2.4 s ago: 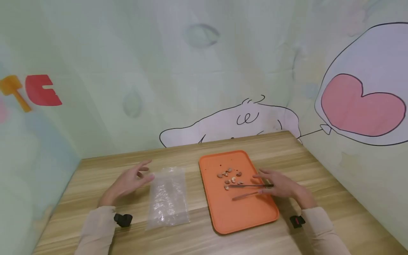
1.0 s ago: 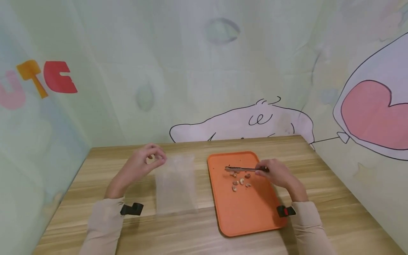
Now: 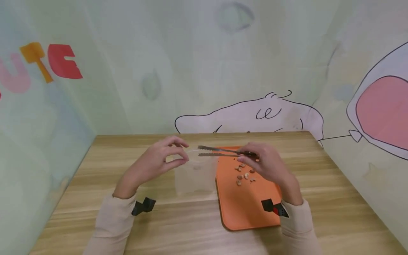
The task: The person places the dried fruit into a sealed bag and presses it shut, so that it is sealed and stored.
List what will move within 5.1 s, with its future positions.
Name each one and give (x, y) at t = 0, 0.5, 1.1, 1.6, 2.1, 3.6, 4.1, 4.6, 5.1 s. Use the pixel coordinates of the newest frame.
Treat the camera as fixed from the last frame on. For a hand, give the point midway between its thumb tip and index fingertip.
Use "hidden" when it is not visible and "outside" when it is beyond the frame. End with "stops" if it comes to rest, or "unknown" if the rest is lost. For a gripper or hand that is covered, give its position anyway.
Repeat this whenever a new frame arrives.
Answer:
metal tongs: (227, 152) (254, 152) (258, 164) (254, 155) (227, 151) (259, 163) (256, 146) (235, 149) (261, 160)
dried fruit piece: (238, 169) (238, 169) (240, 165) (233, 154) (200, 152) hidden hidden hidden hidden
dried fruit piece: (242, 165) (242, 165) (242, 165) (242, 165) (242, 165) (242, 163) (233, 142) hidden hidden
right hand: (229, 157) (253, 155) (259, 167) (254, 159) (231, 154) (260, 165) (254, 150) (236, 153) (260, 162)

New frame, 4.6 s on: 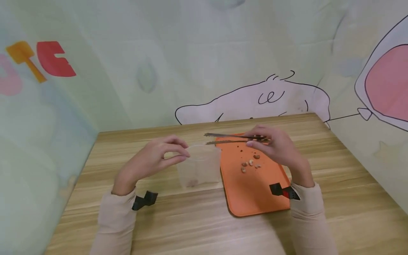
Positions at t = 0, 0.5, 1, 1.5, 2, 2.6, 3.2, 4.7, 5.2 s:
metal tongs: (236, 139) (264, 148) (263, 156) (255, 134) (234, 140) (263, 160) (252, 146) (270, 158) (253, 139)
dried fruit piece: (244, 164) (244, 164) (244, 159) (228, 131) hidden hidden hidden hidden hidden
dried fruit piece: (244, 170) (244, 170) (244, 170) (244, 170) (244, 170) (244, 170) (229, 147) hidden hidden
pale dried fruit piece: (251, 162) (251, 162) (251, 162) (251, 162) (251, 162) (251, 162) (251, 162) (251, 159) (228, 138)
right hand: (237, 142) (263, 150) (264, 157) (256, 140) (237, 145) (264, 160) (253, 149) (270, 160) (254, 143)

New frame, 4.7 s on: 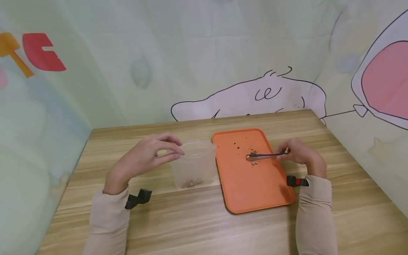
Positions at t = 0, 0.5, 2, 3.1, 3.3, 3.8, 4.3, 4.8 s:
metal tongs: (268, 155) (250, 136) (271, 147) (256, 130) (269, 136) (272, 155) (272, 149) (265, 155)
pale dried fruit piece: (248, 157) (225, 136) hidden hidden hidden hidden hidden hidden
dried fruit piece: (254, 164) (254, 164) (254, 164) (254, 164) (254, 164) (254, 164) (254, 164) (246, 158)
right hand: (267, 157) (252, 141) (271, 151) (257, 135) (269, 138) (273, 156) (273, 152) (266, 155)

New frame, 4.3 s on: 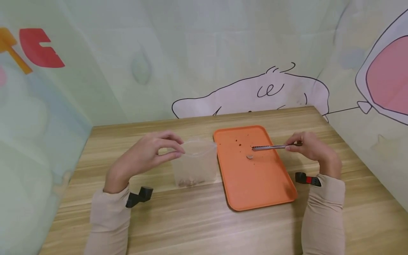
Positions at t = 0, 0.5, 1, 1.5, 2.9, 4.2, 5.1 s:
metal tongs: (276, 147) (269, 153) (263, 133) (237, 133) (265, 155) stops
dried fruit piece: (250, 157) (249, 156) (236, 135) hidden hidden hidden hidden
right hand: (275, 149) (269, 153) (264, 135) (240, 134) (216, 144) (189, 148) (190, 144)

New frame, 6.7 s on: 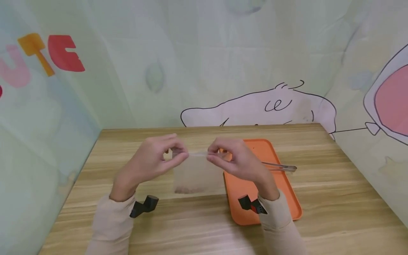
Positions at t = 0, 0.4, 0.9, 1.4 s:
left hand: (179, 156) (187, 158) (185, 164) (188, 163)
right hand: (200, 159) (194, 158) (189, 161) (193, 158)

